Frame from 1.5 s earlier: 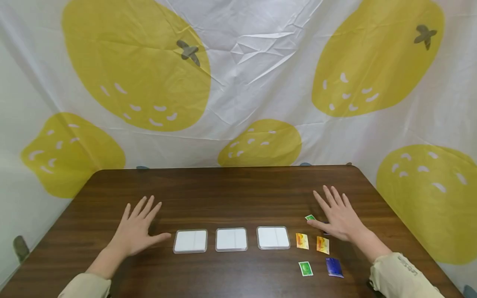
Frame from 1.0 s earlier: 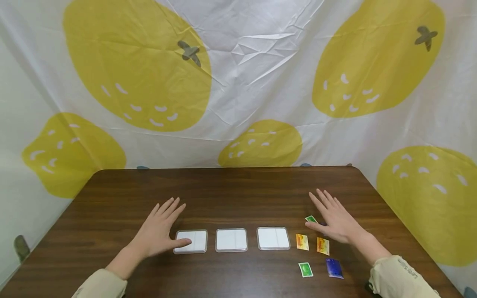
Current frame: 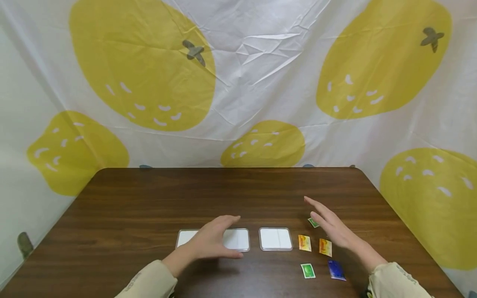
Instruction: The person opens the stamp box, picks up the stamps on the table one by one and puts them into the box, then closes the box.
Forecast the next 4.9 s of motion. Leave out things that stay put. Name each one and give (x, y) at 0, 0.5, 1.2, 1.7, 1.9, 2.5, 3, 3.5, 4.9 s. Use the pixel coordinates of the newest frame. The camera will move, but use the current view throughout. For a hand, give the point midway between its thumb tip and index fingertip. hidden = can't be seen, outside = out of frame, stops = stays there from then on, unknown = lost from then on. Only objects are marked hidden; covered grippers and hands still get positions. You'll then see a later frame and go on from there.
clear plastic box lid: (276, 238) (276, 238) (276, 238) (276, 238) (276, 239) (275, 239) (275, 238) (275, 237) (273, 212)
left hand: (244, 230) (255, 226) (258, 234) (261, 236) stops
right hand: (306, 202) (293, 217) (285, 230) (284, 234) (284, 234) (284, 235) (284, 235) (285, 234) (282, 209)

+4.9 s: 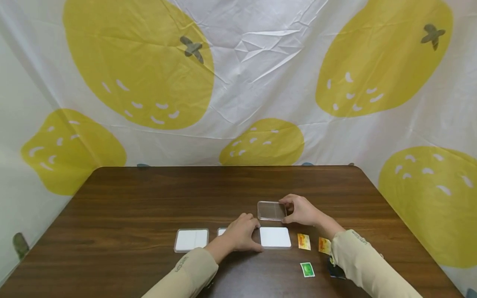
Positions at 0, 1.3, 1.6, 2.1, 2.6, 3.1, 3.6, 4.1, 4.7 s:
clear plastic box lid: (221, 232) (221, 232) (221, 232) (221, 232) (221, 232) (233, 239) (234, 239) (235, 238) (237, 229)
left hand: (263, 234) (259, 234) (243, 234) (226, 234) stops
right hand: (281, 207) (274, 203) (267, 208) (256, 220) (250, 229) (247, 232) (247, 234) (247, 234) (250, 225)

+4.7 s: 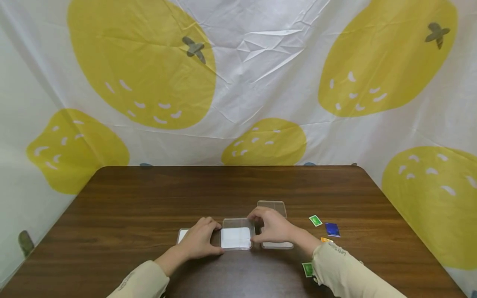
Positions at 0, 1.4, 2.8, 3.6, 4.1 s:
clear plastic box lid: (238, 229) (236, 210) stops
clear plastic box lid: (183, 235) (183, 235) (183, 235) (194, 242) (195, 241)
left hand: (226, 235) (227, 235) (187, 236) stops
right hand: (252, 225) (247, 206) (230, 226) (211, 234) (211, 237)

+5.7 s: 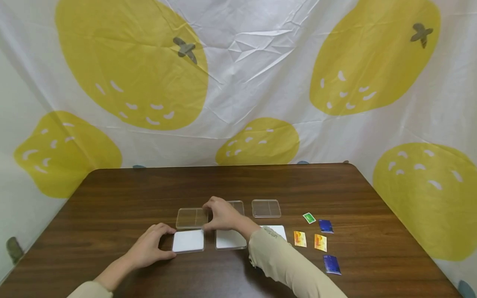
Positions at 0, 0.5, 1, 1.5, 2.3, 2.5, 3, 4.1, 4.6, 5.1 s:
left hand: (183, 237) (183, 237) (183, 238) (183, 238) (183, 238) (183, 238) (199, 228) (254, 229) (256, 231) (258, 231)
right hand: (208, 215) (208, 209) (206, 208) (206, 207) (223, 212) (237, 218) (265, 223) (295, 218) (302, 212) (308, 210)

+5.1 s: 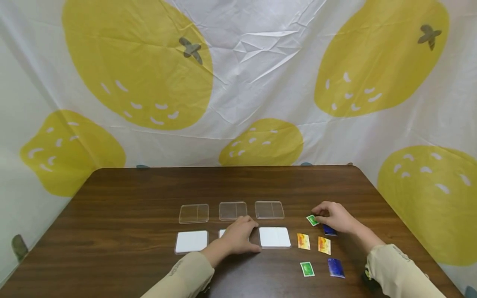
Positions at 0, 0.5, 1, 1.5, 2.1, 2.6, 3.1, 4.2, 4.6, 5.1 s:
green stamp: (313, 220) (313, 220) (313, 221) (313, 221) (313, 222) (313, 222) (302, 225) (283, 235) stops
right hand: (312, 211) (310, 213) (311, 214) (311, 214) (312, 213) (313, 212) (303, 217) (285, 225) stops

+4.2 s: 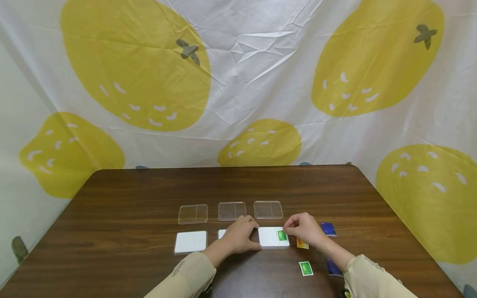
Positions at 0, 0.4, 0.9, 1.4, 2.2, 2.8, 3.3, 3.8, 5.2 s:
green stamp: (306, 268) (306, 268) (306, 268) (306, 268) (306, 268) (305, 268) (304, 267) (304, 262) (295, 251)
right hand: (284, 225) (284, 225) (285, 226) (289, 221) (306, 258) (305, 260) (305, 261) (306, 255) (297, 241)

